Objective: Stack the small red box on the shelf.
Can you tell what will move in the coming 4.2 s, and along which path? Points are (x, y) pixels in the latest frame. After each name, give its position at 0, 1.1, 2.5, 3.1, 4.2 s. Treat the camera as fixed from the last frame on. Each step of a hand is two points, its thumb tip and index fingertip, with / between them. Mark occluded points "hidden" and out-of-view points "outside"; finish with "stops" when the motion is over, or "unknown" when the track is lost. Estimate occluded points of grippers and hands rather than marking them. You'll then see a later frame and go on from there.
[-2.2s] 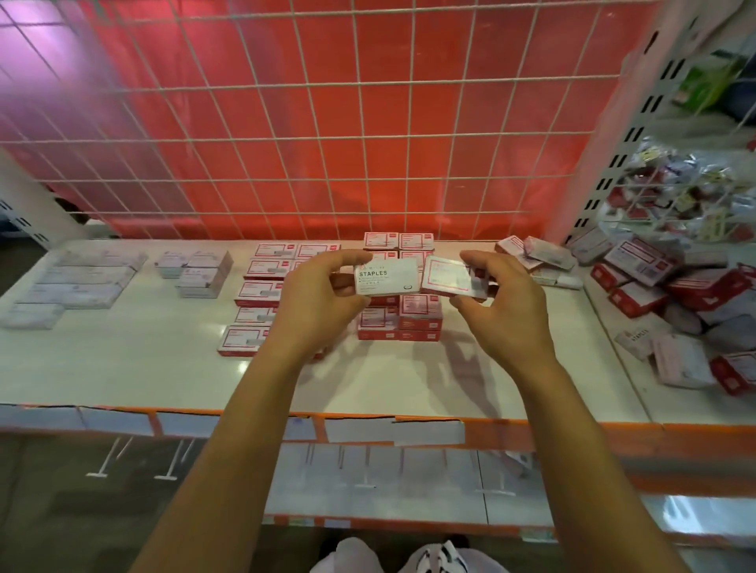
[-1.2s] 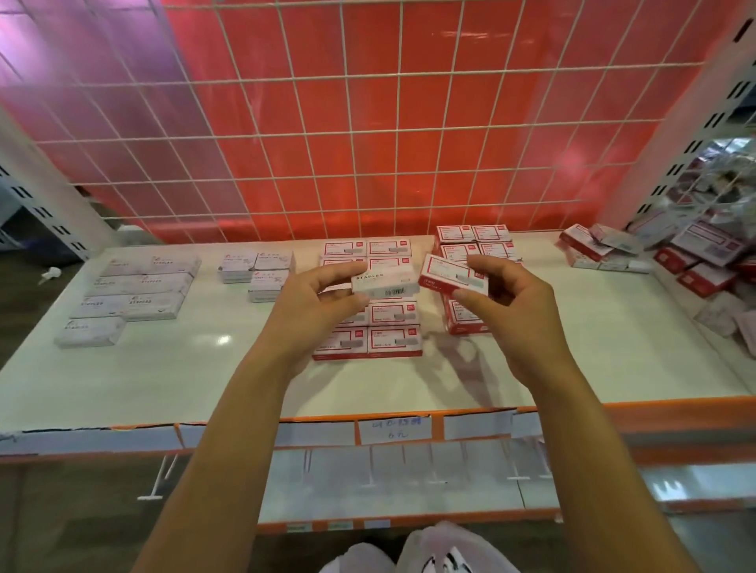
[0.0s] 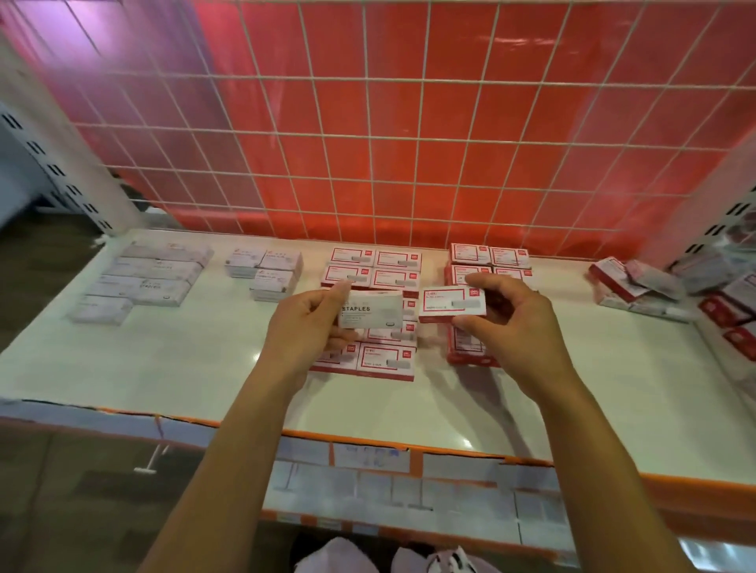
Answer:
small white staples box: (371, 311) (283, 295) (249, 277) (176, 300) (83, 315)
small red and white box: (452, 302) (394, 301) stops
left hand: (345, 280)/(358, 297) (280, 267)/(290, 296) (265, 267)/(284, 270) (220, 328)/(221, 293) (91, 330)/(88, 294)
right hand: (451, 319)/(464, 277) (389, 305)/(408, 275) (304, 297)/(317, 273) (241, 323)/(251, 287) (152, 327)/(169, 301)

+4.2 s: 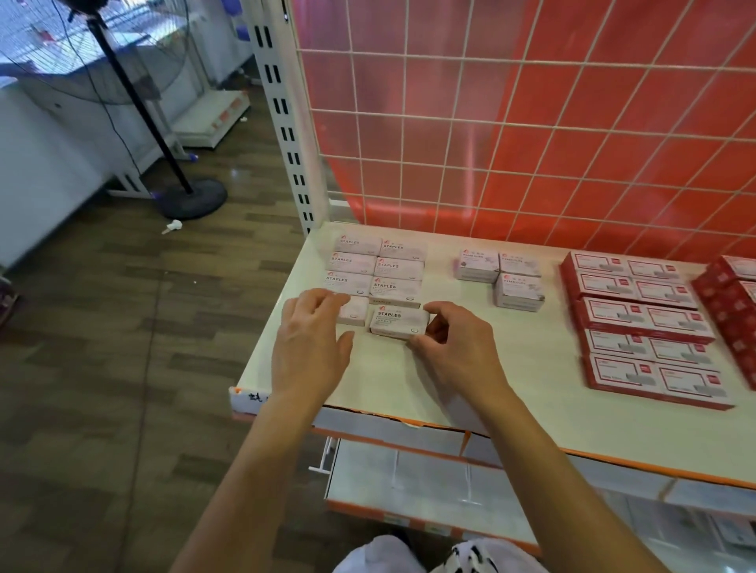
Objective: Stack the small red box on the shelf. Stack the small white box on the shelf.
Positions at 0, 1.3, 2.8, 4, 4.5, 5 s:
left hand: (349, 332)/(344, 292) (351, 314)/(330, 263) outside outside outside outside
right hand: (411, 331)/(419, 304) (407, 316)/(419, 285) outside outside outside outside

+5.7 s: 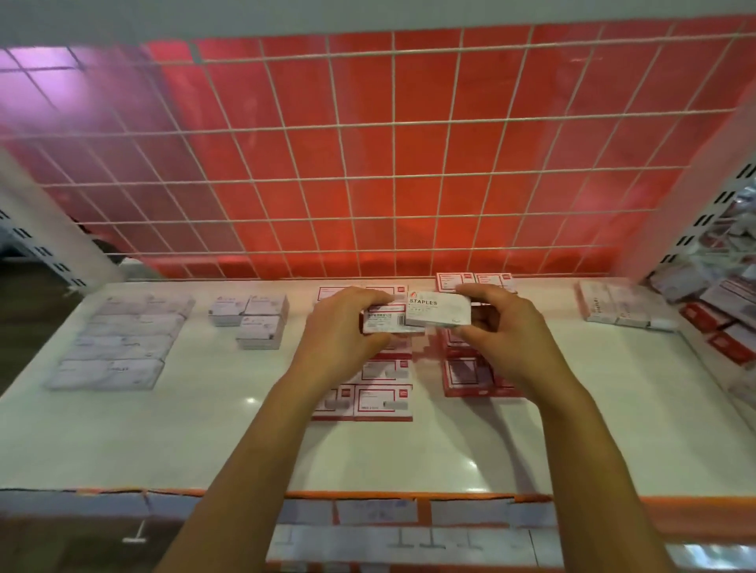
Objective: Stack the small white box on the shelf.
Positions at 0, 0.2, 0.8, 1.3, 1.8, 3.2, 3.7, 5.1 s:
small red and white box: (389, 320) (357, 335) (272, 369) (259, 369) (296, 352) (324, 368) stops
small white staples box: (437, 310) (400, 322) (301, 356) (319, 350) (379, 339) (391, 342) (362, 346) (124, 396)
left hand: (398, 333)/(392, 291) (367, 349)/(359, 302) (290, 379)/(284, 338) (269, 379)/(274, 347) (293, 353)/(303, 337) (319, 379)/(305, 346) (317, 375)/(298, 332) (118, 417)/(113, 374)
right hand: (455, 329)/(453, 284) (421, 339)/(420, 295) (322, 369)/(328, 326) (337, 362)/(345, 324) (394, 359)/(409, 318) (402, 359)/(418, 321) (377, 362)/(387, 319) (150, 415)/(149, 374)

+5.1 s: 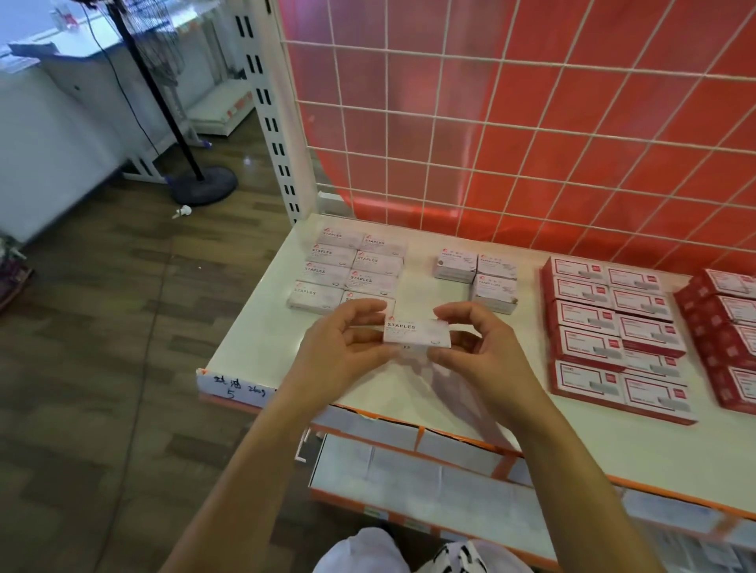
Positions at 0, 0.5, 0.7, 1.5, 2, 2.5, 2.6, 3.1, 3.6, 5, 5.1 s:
small white staples box: (417, 332) (383, 345) (362, 351) (327, 248) (338, 234) stops
left hand: (399, 351)/(389, 308) (369, 360)/(367, 322) (345, 365)/(342, 330) (311, 262)/(309, 235) (325, 243)/(327, 220) (326, 237)/(326, 221) (326, 238)/(326, 222) (298, 244)/(319, 252) (297, 250)/(319, 248) (731, 304)/(726, 268) outside
right hand: (428, 356)/(431, 315) (396, 364)/(400, 332) (378, 368)/(378, 336) (388, 311)/(385, 299) (392, 257)/(394, 245) (396, 252)/(387, 241) (395, 253)/(383, 244) (386, 272)/(388, 248) (384, 278)/(391, 255) outside outside

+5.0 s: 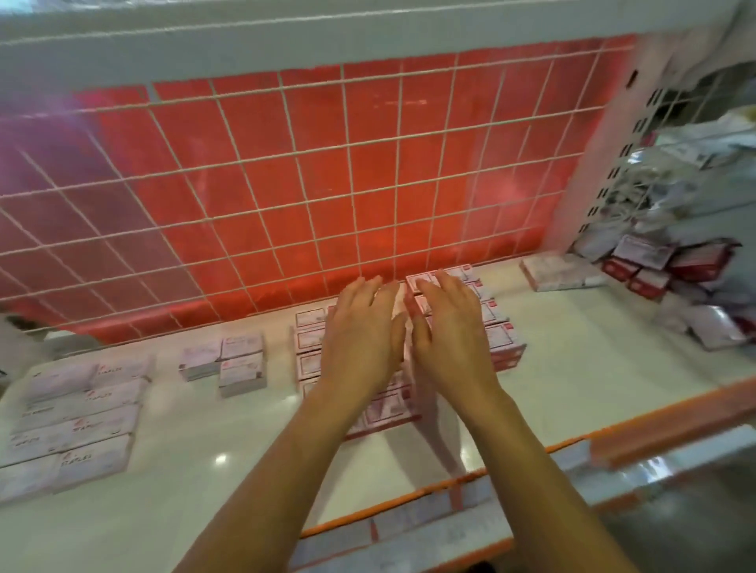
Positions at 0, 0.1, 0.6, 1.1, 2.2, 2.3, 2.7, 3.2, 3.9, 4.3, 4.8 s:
small white staples box: (581, 280) (581, 280) (581, 280) (578, 275) (616, 338) (620, 339) (636, 316) (631, 312) (629, 312) (623, 311) (620, 319)
left hand: (399, 311)/(393, 282) (442, 300)/(434, 269) (582, 299)/(575, 265) (568, 297)/(555, 263) (589, 335)/(620, 300) (596, 335)/(617, 307) (627, 323)/(623, 293) (618, 324)/(611, 287) (625, 323)/(618, 284) (623, 323)/(611, 283) (617, 335)/(601, 297)
right hand: (418, 307)/(420, 270) (461, 302)/(463, 263) (593, 310)/(587, 277) (598, 304)/(592, 260) (630, 354)/(627, 353) (635, 354)/(634, 351) (656, 342)/(657, 300) (664, 332)/(676, 293) (659, 327)/(653, 291) (649, 323)/(644, 290) (648, 319)/(646, 294)

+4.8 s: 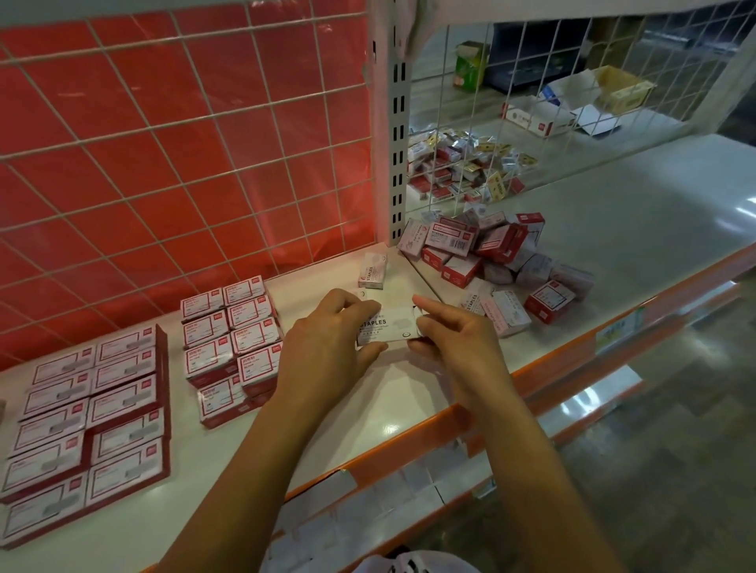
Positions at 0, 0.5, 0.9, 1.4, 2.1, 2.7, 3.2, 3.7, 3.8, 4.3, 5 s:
small white staples box: (389, 325) (378, 319) (386, 313) (381, 308) (383, 302) (373, 301) (384, 309) (407, 312) (409, 312) (414, 306) (352, 295)
small white staples box: (358, 294) (358, 294) (358, 294) hidden hidden hidden hidden (362, 307) (363, 302) (370, 309) (284, 313)
left hand: (384, 343)/(373, 302) (378, 333)/(360, 292) (386, 337)/(364, 298) (377, 325)/(358, 284) (375, 319)/(355, 277) (377, 316)/(353, 278) (360, 328)/(365, 276) (357, 328)/(349, 280) (364, 311)/(354, 276) (370, 321)/(351, 312) (271, 333)/(264, 285)
right hand: (417, 321)/(413, 293) (405, 306)/(404, 290) (412, 300)/(409, 290) (408, 301)/(405, 277) (408, 293)/(410, 271) (396, 299)/(395, 274) (387, 328)/(398, 284) (414, 329)/(416, 294) (415, 327)/(419, 292) (418, 319)/(424, 287) (362, 319)/(358, 274)

